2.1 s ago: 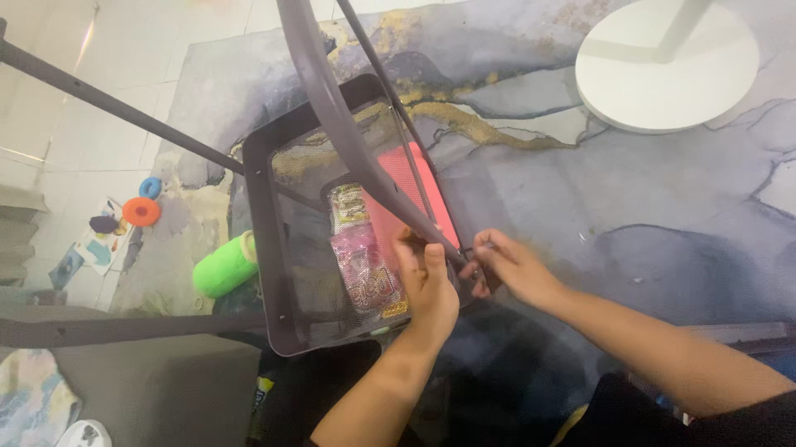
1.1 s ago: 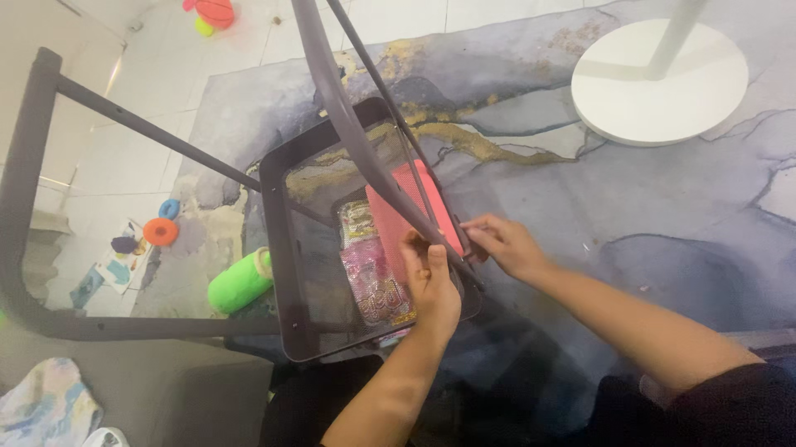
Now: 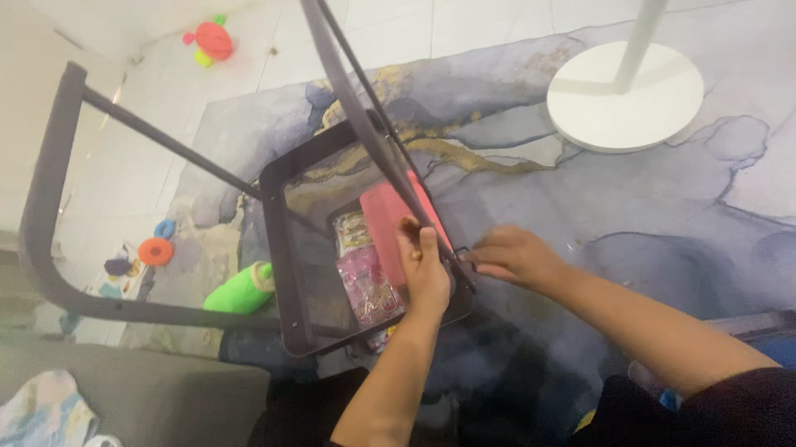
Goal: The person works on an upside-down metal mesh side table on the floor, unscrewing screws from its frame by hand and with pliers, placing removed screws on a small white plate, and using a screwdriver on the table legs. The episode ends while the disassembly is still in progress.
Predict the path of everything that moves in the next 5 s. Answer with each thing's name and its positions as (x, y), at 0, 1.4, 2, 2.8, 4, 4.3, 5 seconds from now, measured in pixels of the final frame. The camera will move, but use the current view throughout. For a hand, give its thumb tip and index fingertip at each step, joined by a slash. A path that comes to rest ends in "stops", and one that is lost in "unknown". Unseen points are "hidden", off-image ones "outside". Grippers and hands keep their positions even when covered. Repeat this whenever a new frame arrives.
dark metal mesh table: (366, 236) (364, 233) (358, 231) (349, 233) (361, 228) (365, 224) (371, 227)
left hand: (427, 227)/(420, 217) (418, 229)/(411, 213) (429, 238)/(420, 218) (447, 234)/(427, 226) (438, 244)/(422, 236) stops
right hand: (478, 271)/(467, 254) (469, 264)/(477, 279) (477, 269)/(487, 288) (474, 274)/(486, 298) (473, 293)/(474, 283) (452, 260)/(457, 253) (445, 222)/(444, 211)

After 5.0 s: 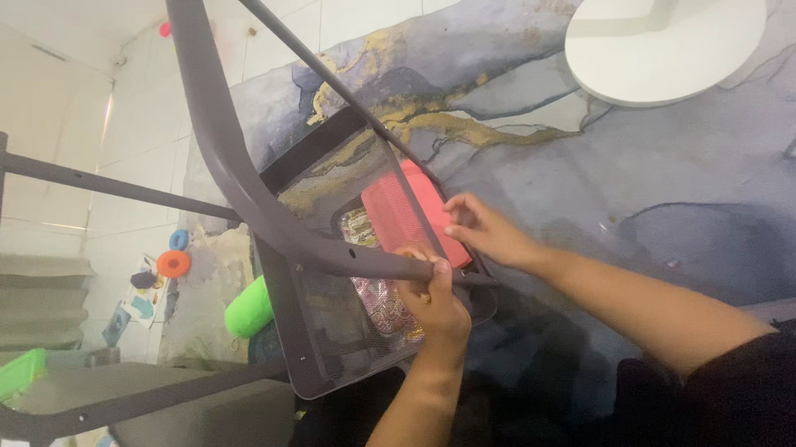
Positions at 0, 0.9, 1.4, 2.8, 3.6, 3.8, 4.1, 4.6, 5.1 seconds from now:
dark metal mesh table: (366, 252) (368, 256) (359, 257) (360, 253) (343, 292) (343, 292) (343, 292) (348, 289) (335, 282)
orange-handled pliers: hidden hidden hidden hidden (401, 278) (392, 301) (413, 350) (397, 366) (372, 352)
small black hex key: hidden (468, 270) hidden hidden hidden (499, 243) (493, 189) (435, 170) (418, 204)
left hand: (444, 265)/(424, 258) (442, 259)/(419, 251) (446, 256)/(428, 251) (451, 255)/(430, 252) (421, 262)/(416, 264) (418, 287)/(407, 296) (448, 360)/(429, 349) (445, 346)/(441, 334) (420, 350)/(412, 342)
right hand: (449, 229)/(446, 215) (473, 269)/(474, 265) (472, 261)/(491, 307) (458, 236)/(473, 255) (487, 222)/(486, 242) (496, 214)/(498, 230) (493, 192)/(497, 200) (428, 202)/(434, 180) (419, 222)/(417, 204)

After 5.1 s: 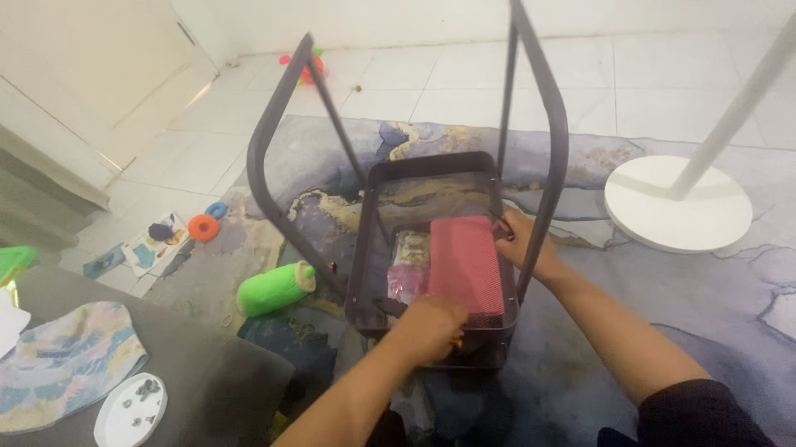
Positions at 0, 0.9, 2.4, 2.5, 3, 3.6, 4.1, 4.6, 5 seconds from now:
dark metal mesh table: (433, 242) (442, 210) (462, 215) (467, 221) (473, 214) stops
orange-handled pliers: (417, 319) (361, 279) hidden (377, 152) (358, 307) (366, 343) (369, 327) (455, 278) (454, 276)
small black hex key: (502, 227) (619, 179) (405, 263) (406, 260) hidden hidden hidden (401, 288) (395, 284)
left hand: (457, 334)/(455, 324) (389, 297)/(382, 269) (376, 156)/(366, 138) (386, 157)/(375, 136) (367, 270)/(377, 270) (359, 298)/(374, 298) (340, 295)/(349, 300) (396, 289)/(403, 295) (391, 284)/(398, 287)
right hand: (497, 240)/(500, 227) (591, 186)/(590, 172) (400, 279)/(399, 262) (397, 278)/(393, 261) (423, 265)/(416, 264) (377, 308)/(358, 305) (360, 353)/(371, 299) (445, 248)/(431, 250) (446, 244)/(430, 249)

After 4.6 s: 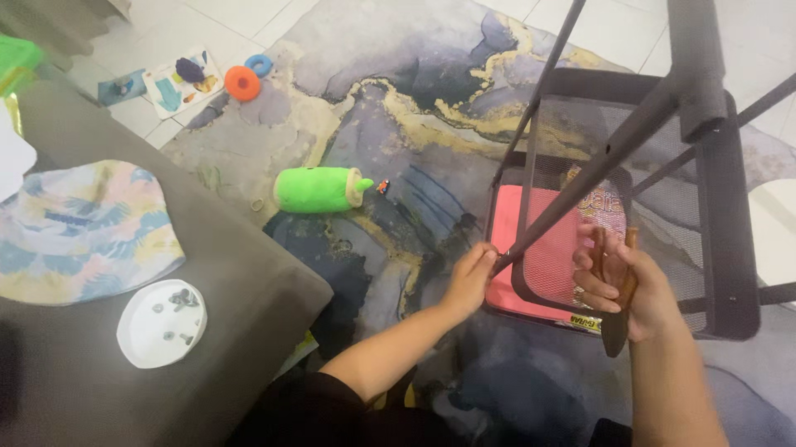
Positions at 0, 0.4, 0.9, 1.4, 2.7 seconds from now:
orange-handled pliers: (614, 286) (611, 281) (612, 281) (616, 280) (561, 237)
right hand: (623, 247)/(583, 235) (622, 240)/(579, 231) (626, 238)/(582, 230) (630, 236)/(588, 228) (591, 232)/(590, 186)

